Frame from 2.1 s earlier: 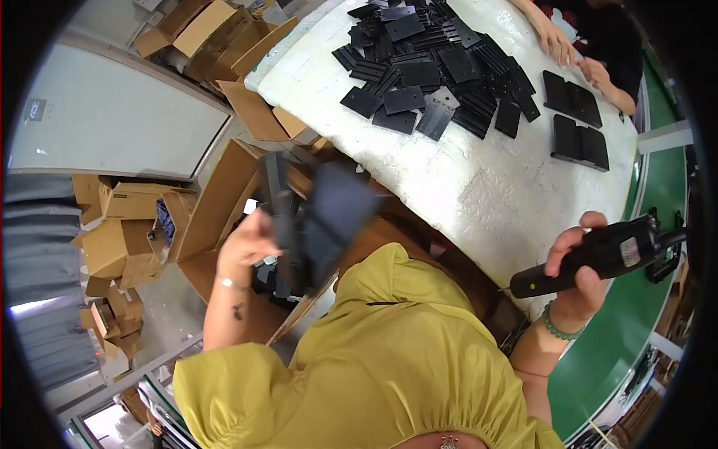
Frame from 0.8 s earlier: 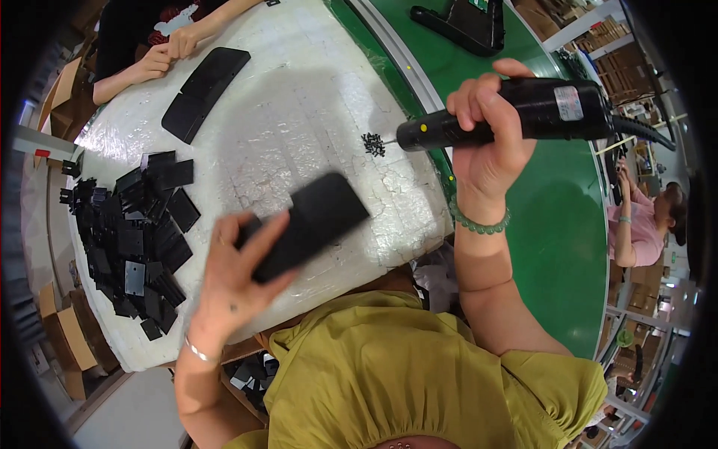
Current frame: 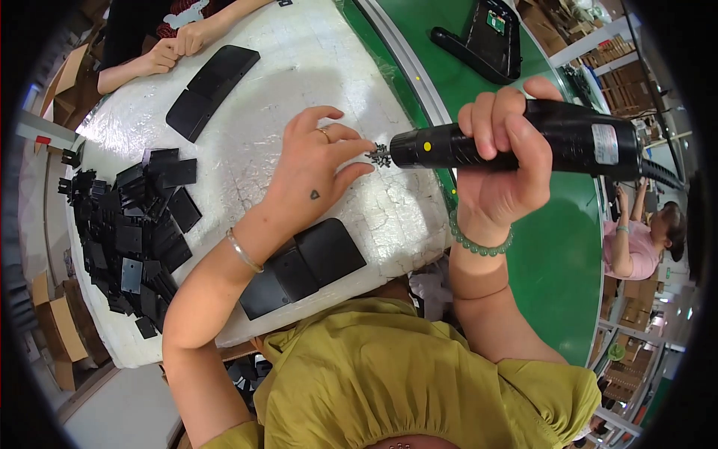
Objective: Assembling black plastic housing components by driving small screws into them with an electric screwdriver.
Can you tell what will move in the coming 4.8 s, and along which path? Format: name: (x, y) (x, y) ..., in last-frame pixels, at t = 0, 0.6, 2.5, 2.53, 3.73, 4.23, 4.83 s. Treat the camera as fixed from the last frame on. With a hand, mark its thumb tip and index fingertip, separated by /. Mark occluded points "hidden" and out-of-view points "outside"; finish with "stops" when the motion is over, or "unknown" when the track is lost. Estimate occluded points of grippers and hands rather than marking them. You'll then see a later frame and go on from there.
black electric screwdriver: (522, 140) (464, 287) (501, 98) (501, 87) (532, 163) (449, 291) (285, 367)
black plastic housing: (301, 267) (301, 267) (282, 254) (282, 256) (281, 261) (281, 261) (281, 254)
left hand: (362, 166)/(366, 147) (335, 224)/(341, 192) (270, 271)/(256, 238) (270, 267)/(252, 232) (364, 169)/(361, 160) (307, 227)/(303, 199) (283, 259)/(257, 234)
right hand: (518, 121)/(527, 71) (480, 349)/(552, 272) (472, 64)/(475, 28) (456, 60)/(463, 31) (556, 150)/(575, 95) (485, 329)/(539, 267) (284, 374)/(279, 345)

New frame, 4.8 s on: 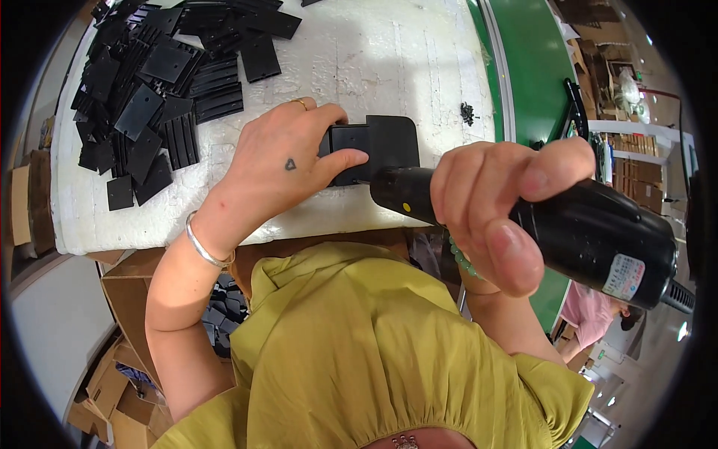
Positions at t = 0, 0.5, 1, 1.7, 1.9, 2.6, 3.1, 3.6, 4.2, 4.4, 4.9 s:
black electric screwdriver: (527, 221) (495, 257) (578, 238) (566, 197) (515, 141) (506, 144) (557, 182) (576, 124) (597, 145) (609, 163) (618, 192)
black plastic housing: (350, 154) (350, 154) (347, 107) (452, 207) (392, 146) (65, 203) stops
black plastic housing: outside outside outside outside outside outside outside (367, 172) (374, 171) stops
left hand: (355, 157)/(334, 121) (358, 157)/(339, 125) (346, 117)/(328, 82) (172, 131)/(276, 105) (294, 233)/(285, 163) (127, 72)/(110, 46) outside (338, 219)/(357, 134) (449, 108)/(467, 93) (469, 109)/(471, 104) (471, 127)/(485, 117)
right hand: (494, 242)/(550, 185) (428, 268)/(493, 235) (613, 266)/(646, 188) (491, 233)/(530, 121) (469, 173)/(488, 75) (445, 139)/(480, 91) (527, 176)/(554, 141) (564, 99)/(575, 92) (590, 123)/(604, 109) (612, 158)/(633, 135) (640, 231)/(667, 201)

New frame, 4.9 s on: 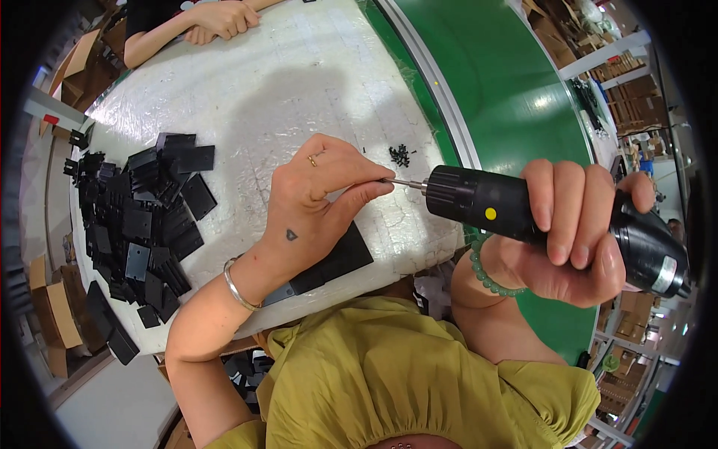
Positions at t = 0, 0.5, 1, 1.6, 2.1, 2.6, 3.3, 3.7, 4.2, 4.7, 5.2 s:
black electric screwdriver: (555, 219) (479, 304) (339, 324) (303, 320) (406, 215) (454, 102) (494, 290) (448, 355) (367, 366) (333, 381) (327, 352)
black plastic housing: (314, 267) (314, 267) (299, 260) (304, 260) (307, 260) (303, 264) stops
left hand: (379, 190)/(385, 176) (338, 242)/(329, 196) (307, 268)/(286, 213) (309, 257)/(293, 222) (304, 263)/(288, 232) (301, 245)/(287, 211) (339, 230)/(323, 222) (334, 246)/(313, 246) (291, 253)/(265, 205) (309, 262)/(289, 235) (308, 262)/(290, 239)
right hand: (604, 261)/(648, 197) (502, 348)/(583, 295) (330, 326)/(317, 255) (268, 309)/(270, 271) (398, 202)/(395, 101) (420, 91)/(433, 56) (542, 338)/(615, 273) (456, 396)/(541, 377) (380, 385)/(390, 372) (322, 398)/(338, 383) (331, 393)/(336, 377)

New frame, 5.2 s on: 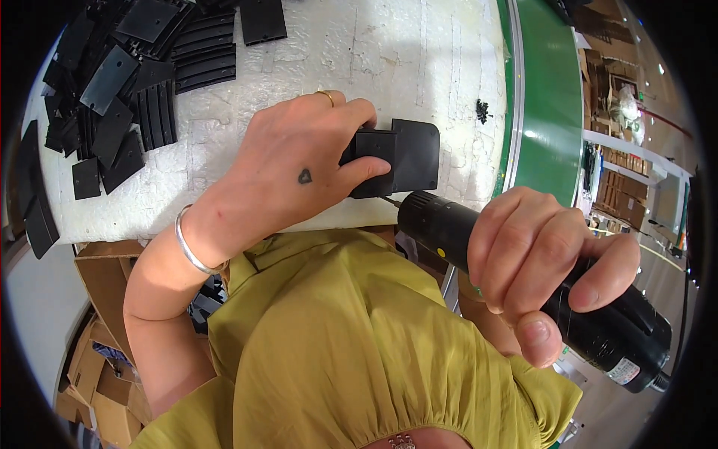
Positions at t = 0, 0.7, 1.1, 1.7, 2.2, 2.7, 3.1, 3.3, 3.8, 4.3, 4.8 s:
black electric screwdriver: (536, 281) (519, 298) (573, 312) (543, 176) (474, 159) (471, 137) (488, 97) (499, 108) (526, 95) (524, 137) (506, 116)
black plastic housing: (35, 191) (35, 191) (35, 191) (35, 191) (35, 191) (36, 200) (163, 308) hidden hidden hidden hidden
black plastic housing: (376, 161) (376, 159) (400, 93) (468, 170) (278, 91) (26, 248) (150, 320) hidden hidden hidden hidden
left hand: (369, 164)/(361, 126) (376, 162)/(367, 123) (375, 119)/(374, 63) (342, 109)/(365, 36) (216, 223)/(204, 178) (37, 270)/(37, 260) (150, 348)/(150, 346) (155, 318)/(155, 316) (129, 215)/(126, 233) outside outside
right hand: (509, 339)/(583, 303) (462, 343)/(543, 312) (573, 349)/(625, 316) (474, 217)/(495, 120) (446, 185)/(439, 86) (479, 118)/(460, 59) (512, 56)/(489, 19) (524, 66)/(502, 29) (511, 81)/(512, 31) (543, 119)/(530, 92) (517, 105)/(514, 100)

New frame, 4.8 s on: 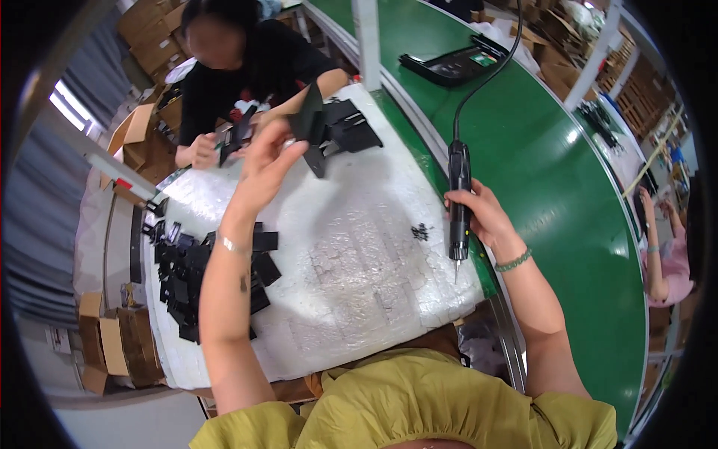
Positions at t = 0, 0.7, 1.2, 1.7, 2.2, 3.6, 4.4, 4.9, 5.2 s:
black electric screwdriver: (459, 202) (424, 208) stops
black plastic housing: (312, 129) (328, 377) (315, 381) (225, 309) (239, 307) (257, 298) (256, 303) (262, 301) (267, 300)
small black ribbed hinge piece: hidden hidden (173, 234) (217, 312) (251, 291) (263, 286) (264, 300) (267, 297) (272, 296)
thin metal pin: hidden hidden hidden (238, 346) (255, 339) (255, 296) (265, 319) (277, 304) (280, 301)
left hand: (294, 150)/(300, 131) (298, 374)/(331, 342) (300, 391)/(313, 369) (224, 334)/(207, 298) (244, 319)/(222, 289) (256, 302)/(248, 301) (271, 322)/(261, 318) (272, 313)/(268, 310) (276, 310)/(272, 303)
right hand: (452, 191)/(457, 182) (227, 254)/(219, 245) (176, 226)/(169, 221) (215, 301)/(205, 289) (255, 296)/(246, 271) (280, 310)/(267, 287) (286, 318)/(265, 283) (289, 316)/(269, 281) (295, 315)/(274, 281)

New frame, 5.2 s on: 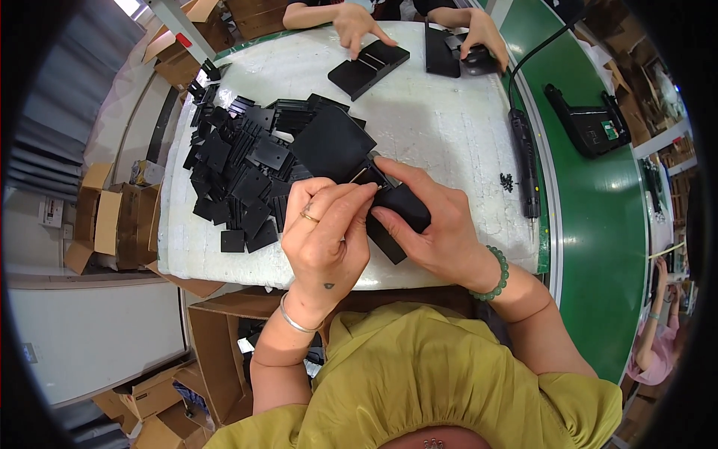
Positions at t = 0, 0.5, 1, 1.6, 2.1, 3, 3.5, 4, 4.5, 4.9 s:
black electric screwdriver: (524, 164) (524, 164) (523, 163) (617, 182) (593, 164) (604, 235) (565, 228) (570, 218) (560, 219) (563, 221)
black plastic housing: (361, 182) (382, 188) (404, 240) (424, 234) stops
small black ribbed hinge piece: (368, 180) (386, 184) (408, 239) (427, 235) hidden hidden hidden (418, 225) hidden hidden
thin metal pin: (377, 189) (389, 194) (406, 248) (416, 244) hidden hidden (429, 239) (429, 239) hidden hidden
small black cover plate: hidden hidden (339, 154) (339, 154) (339, 154) (339, 154) (339, 154) (342, 157) (419, 237) (421, 235)
left hand: (360, 200)/(369, 186) (354, 207)/(364, 180) (374, 227)/(374, 212) (415, 271)/(440, 212) (424, 275)/(431, 206) (474, 203)/(480, 196) (426, 213)/(430, 178) (341, 167)/(343, 134) (422, 231)/(426, 211) (419, 230)/(428, 207)
right hand: (383, 212)/(384, 160) (400, 211)/(391, 163) (521, 153)/(542, 135) (616, 169)/(619, 132) (580, 144)/(585, 139) (620, 262)/(651, 206) (565, 265)/(618, 206) (578, 222)/(609, 160) (591, 225)/(614, 179) (591, 226)/(612, 183)

